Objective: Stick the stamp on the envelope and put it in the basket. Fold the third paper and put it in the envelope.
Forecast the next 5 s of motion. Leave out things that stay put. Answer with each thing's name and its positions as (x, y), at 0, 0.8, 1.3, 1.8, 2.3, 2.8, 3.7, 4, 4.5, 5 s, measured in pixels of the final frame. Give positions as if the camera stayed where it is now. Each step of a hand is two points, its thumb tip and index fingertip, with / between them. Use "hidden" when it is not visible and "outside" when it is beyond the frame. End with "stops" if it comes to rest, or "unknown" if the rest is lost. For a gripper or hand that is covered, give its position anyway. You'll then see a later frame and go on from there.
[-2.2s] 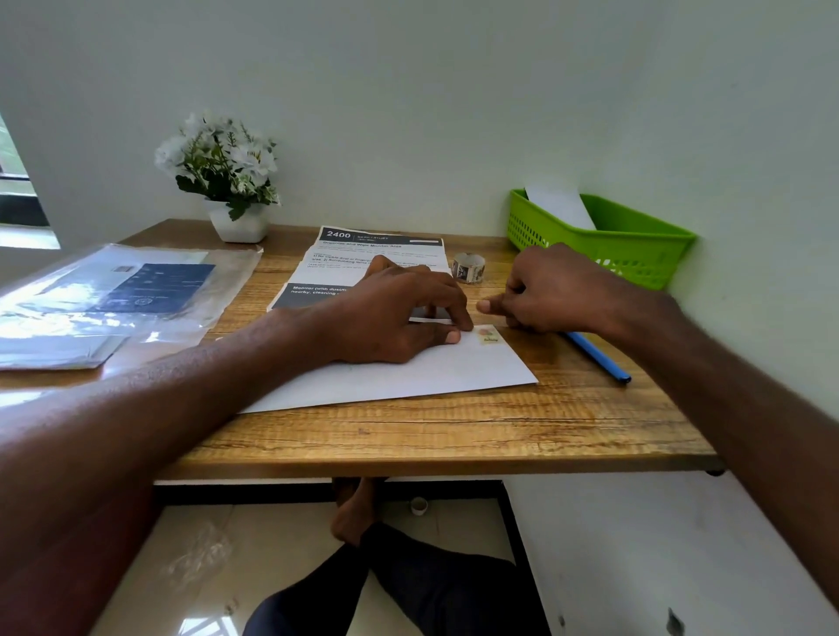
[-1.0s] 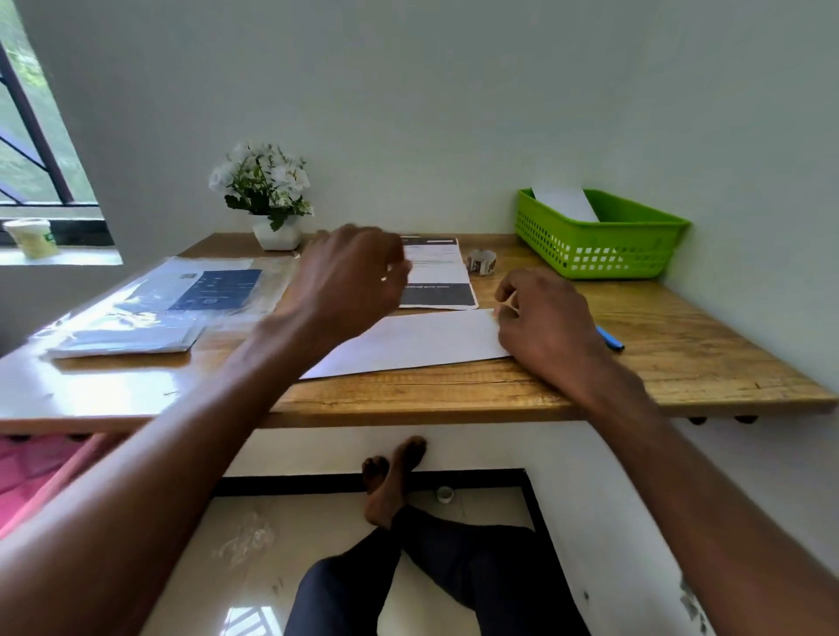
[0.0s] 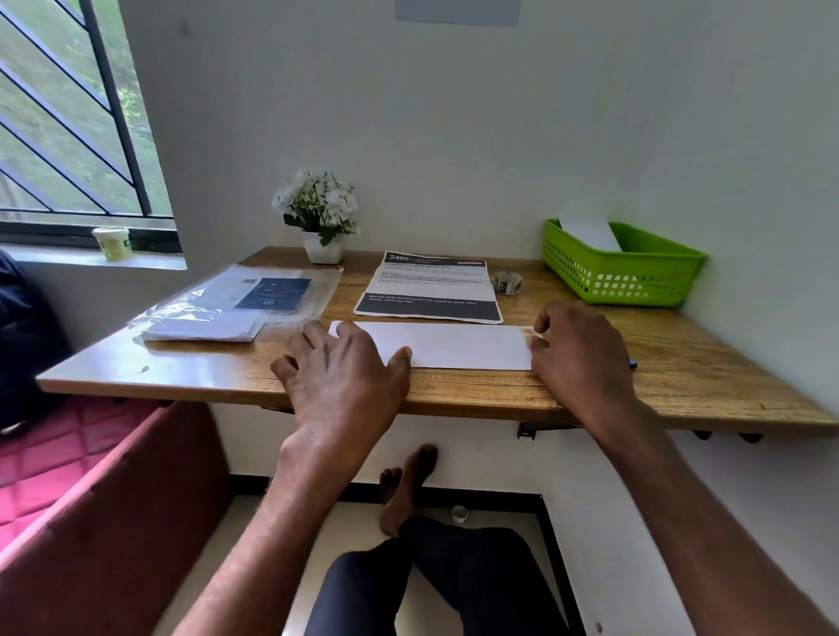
white envelope with stamp: (439, 345) (458, 345) (467, 260) (553, 178) (588, 182) (589, 237) (590, 240) (584, 236) (572, 227) (572, 227)
left hand: (404, 345)/(352, 346) (404, 342)/(356, 307) (370, 229)/(366, 237) (464, 143)/(460, 145) (534, 120)/(529, 126) (565, 201)/(548, 203) (556, 212)/(551, 197) (550, 186)/(549, 175) (324, 277)/(318, 261) (192, 263)/(195, 270)
right hand: (534, 338)/(539, 325) (489, 344)/(472, 292) (541, 241)/(528, 235) (613, 181)/(601, 169) (634, 202)/(629, 197) (628, 251)/(636, 250) (618, 245)/(628, 240) (569, 192)/(576, 181) (365, 267)/(364, 263) (270, 310)/(263, 311)

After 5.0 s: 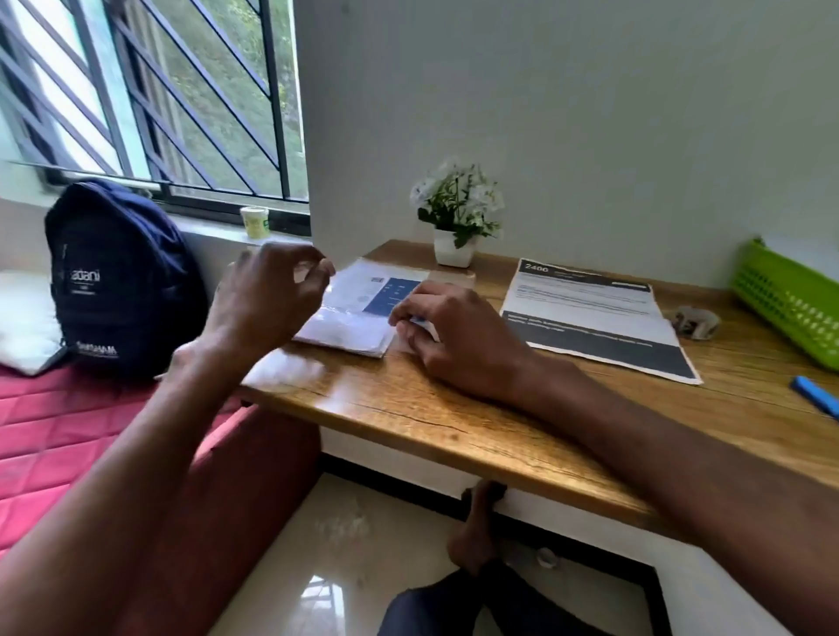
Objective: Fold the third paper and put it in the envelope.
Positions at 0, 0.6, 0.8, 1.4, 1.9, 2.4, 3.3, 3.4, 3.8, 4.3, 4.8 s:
plain white envelope: (343, 330) (313, 331) (314, 332) (315, 337) (306, 334) (406, 262) (418, 338) (420, 336) (439, 345) stops
printed paper sheet: (590, 315) (590, 315) (590, 315) (590, 315) (590, 315) (590, 315) (590, 315) (590, 315) (571, 338) (559, 326) (566, 301)
left hand: (330, 262)/(331, 268) (300, 295)/(314, 303) (302, 290)/(312, 302) (322, 299)/(320, 304) (310, 281)/(313, 301) (328, 186)/(364, 227) (450, 305)/(437, 294) (447, 298)/(436, 290) (553, 321)/(558, 292) (553, 278)/(508, 283) (550, 252)/(543, 255)
right hand: (404, 325)/(394, 324) (344, 331)/(336, 329) (340, 336)/(337, 332) (337, 343)/(333, 335) (329, 343)/(332, 338) (478, 202)/(462, 209) (550, 294)/(549, 294) (540, 316)/(552, 311) (551, 324)/(563, 317) (549, 312)/(558, 310) (554, 317)/(557, 315)

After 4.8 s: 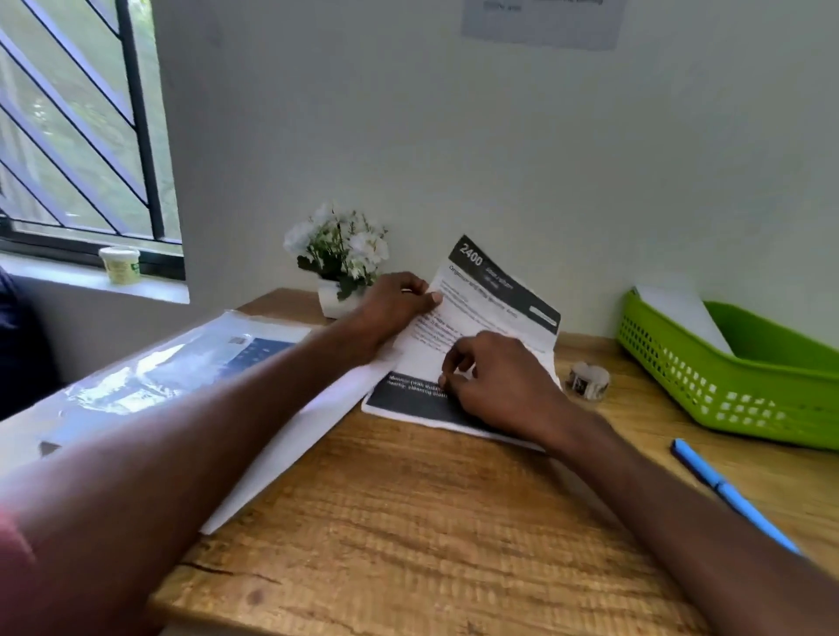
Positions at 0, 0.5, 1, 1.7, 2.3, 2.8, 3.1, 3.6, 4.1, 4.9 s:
printed paper sheet: (472, 344) (508, 306) (507, 299) (513, 324) (503, 341) (510, 344) (516, 336) (497, 329) (493, 335) (511, 311)
left hand: (439, 297)/(431, 301) (436, 259)/(442, 247) (435, 215)/(433, 223) (441, 253)/(449, 245) (411, 250)/(434, 249) (450, 247)/(450, 230) (451, 233)/(442, 223) (441, 248)/(442, 240) (442, 220)/(449, 235) (428, 222)/(439, 225)
right hand: (440, 372)/(444, 369) (557, 232)/(569, 237) (563, 242)/(558, 254) (567, 257)/(567, 254) (590, 273)/(566, 267) (549, 276)/(555, 263) (566, 266)/(578, 251) (599, 222)/(606, 220) (529, 259)/(536, 260) (561, 236)/(554, 248)

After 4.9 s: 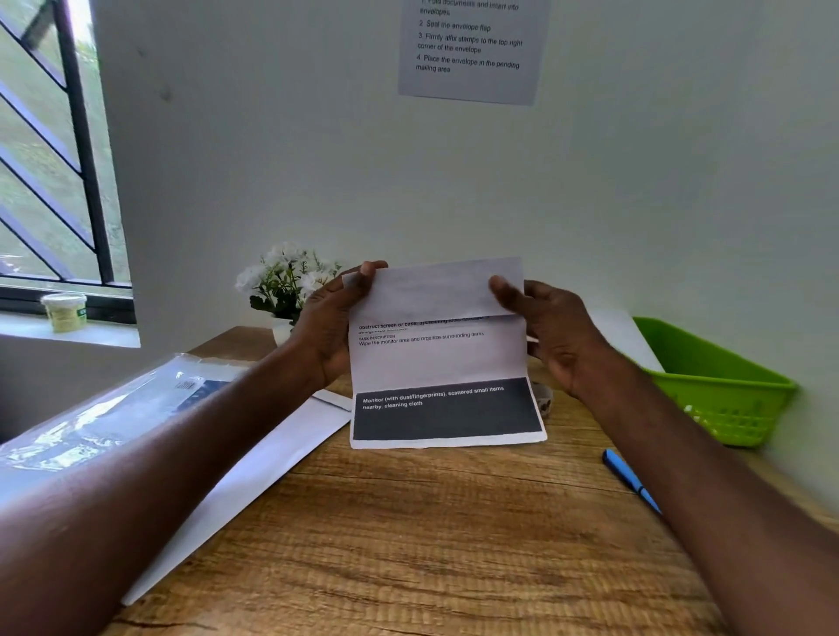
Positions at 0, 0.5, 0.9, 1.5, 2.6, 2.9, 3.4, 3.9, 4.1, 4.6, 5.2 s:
printed paper sheet: (442, 354) (447, 354) (444, 354) (444, 365) (429, 342) (434, 342) (469, 341) (449, 318) (463, 321) (452, 326) (451, 322)
left hand: (373, 271)/(385, 272) (395, 307)/(389, 307) (379, 312)/(379, 295) (380, 294)/(380, 286) (381, 286)/(379, 282) (369, 283)/(375, 282) (410, 331)/(410, 329) (386, 319)/(387, 319) (376, 322)/(385, 314) (373, 309)/(388, 308) (384, 295)/(394, 290)
right hand: (491, 281)/(491, 289) (502, 309)/(519, 311) (515, 321)/(517, 298) (496, 313)/(503, 297) (492, 300)/(501, 301) (503, 301)/(511, 300) (527, 291)/(529, 295) (492, 330)/(502, 321) (520, 324)/(526, 307) (523, 319)/(515, 308) (520, 317)/(508, 301)

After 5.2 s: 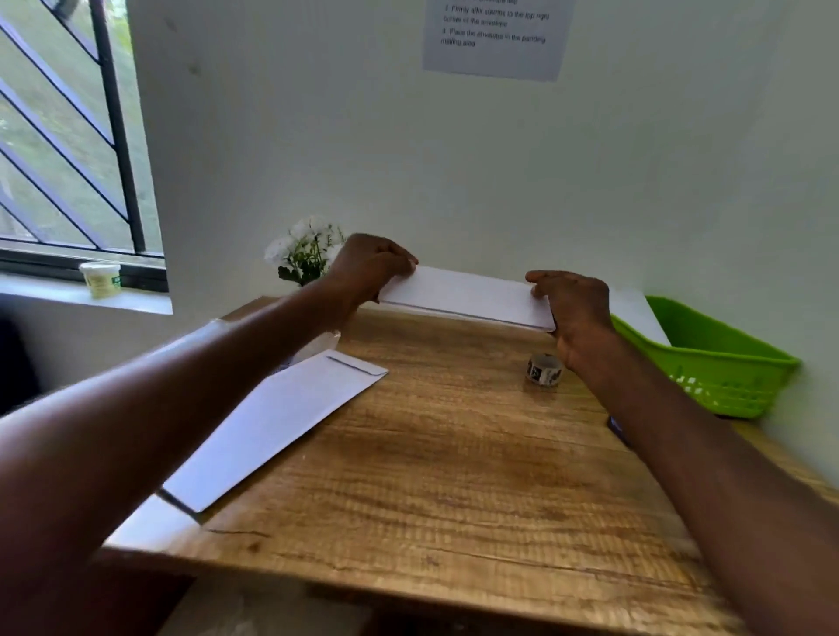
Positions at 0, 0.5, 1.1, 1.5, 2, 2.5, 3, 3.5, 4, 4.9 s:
plain white envelope: (275, 420) (275, 420) (275, 420) (275, 420) (275, 420) (275, 420) (275, 420) (265, 418) (276, 420) (330, 395)
printed paper sheet: (468, 298) (492, 465) (469, 477) (485, 471) (463, 475) (451, 480) (425, 418) (443, 399) stops
left hand: (406, 270)/(415, 266) (474, 454)/(456, 408) (436, 479)/(418, 411) (467, 477)/(450, 421) (445, 482)/(406, 420) (439, 466)/(402, 473) (360, 361)/(353, 376) (329, 366)/(310, 355) (344, 369)/(336, 344) (365, 299)/(381, 305)
right hand: (535, 294)/(524, 278) (532, 423)/(532, 411) (521, 466)/(505, 423) (520, 462)/(508, 419) (502, 488)/(489, 436) (450, 469)/(477, 441) (442, 419)/(418, 389) (378, 359)/(398, 373) (368, 367)/(383, 360) (443, 342)/(479, 348)

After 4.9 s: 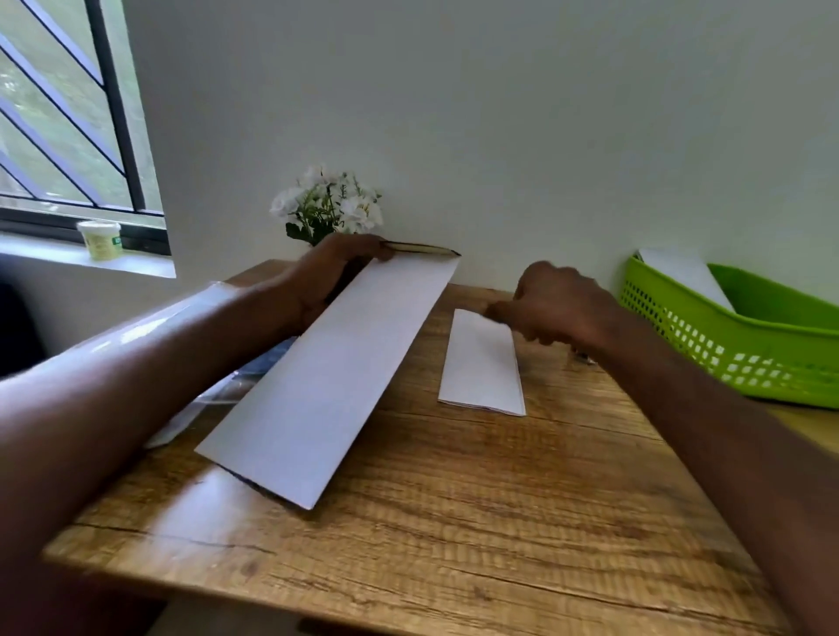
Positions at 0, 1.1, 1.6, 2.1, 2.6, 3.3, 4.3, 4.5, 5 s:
plain white envelope: (347, 367) (358, 394) (370, 417) (364, 403) (370, 411) (373, 388) (368, 377) (365, 380) (367, 385)
printed paper sheet: (481, 363) (531, 264) (511, 250) (525, 243) (486, 253) (504, 254) (476, 274) (467, 282) (466, 286)
left hand: (388, 257)/(406, 264) (423, 270)/(411, 298) (448, 330)/(458, 318) (443, 329)/(455, 298) (443, 322)/(452, 297) (442, 305)/(442, 271) (440, 303)/(443, 271) (438, 305)/(440, 272) (442, 310)/(447, 277)
right hand: (477, 309)/(518, 316) (516, 257)/(560, 198) (493, 261)/(502, 232) (512, 254)/(513, 238) (483, 245)/(473, 247) (496, 266)/(543, 248) (492, 271)/(500, 278) (481, 288)/(487, 291) (477, 304)/(474, 287)

